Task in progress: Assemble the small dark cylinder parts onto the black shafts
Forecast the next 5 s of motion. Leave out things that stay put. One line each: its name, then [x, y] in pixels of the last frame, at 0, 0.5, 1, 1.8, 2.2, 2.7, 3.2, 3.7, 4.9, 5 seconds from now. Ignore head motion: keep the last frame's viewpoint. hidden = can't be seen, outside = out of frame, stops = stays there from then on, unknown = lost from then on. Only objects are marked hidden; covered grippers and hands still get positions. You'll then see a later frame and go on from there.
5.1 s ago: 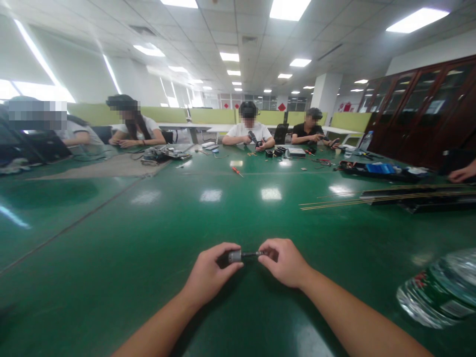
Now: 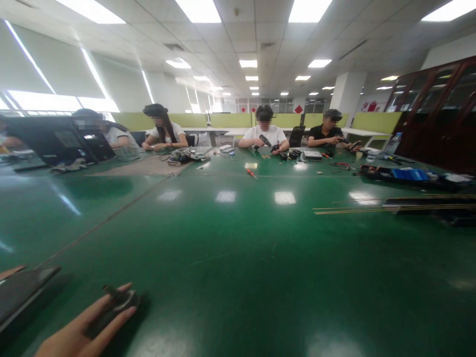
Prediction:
black shaft with gray metal cylinder: [185, 276] [244, 248] [251, 260] [252, 263] [252, 263] [252, 262] [251, 261] stops

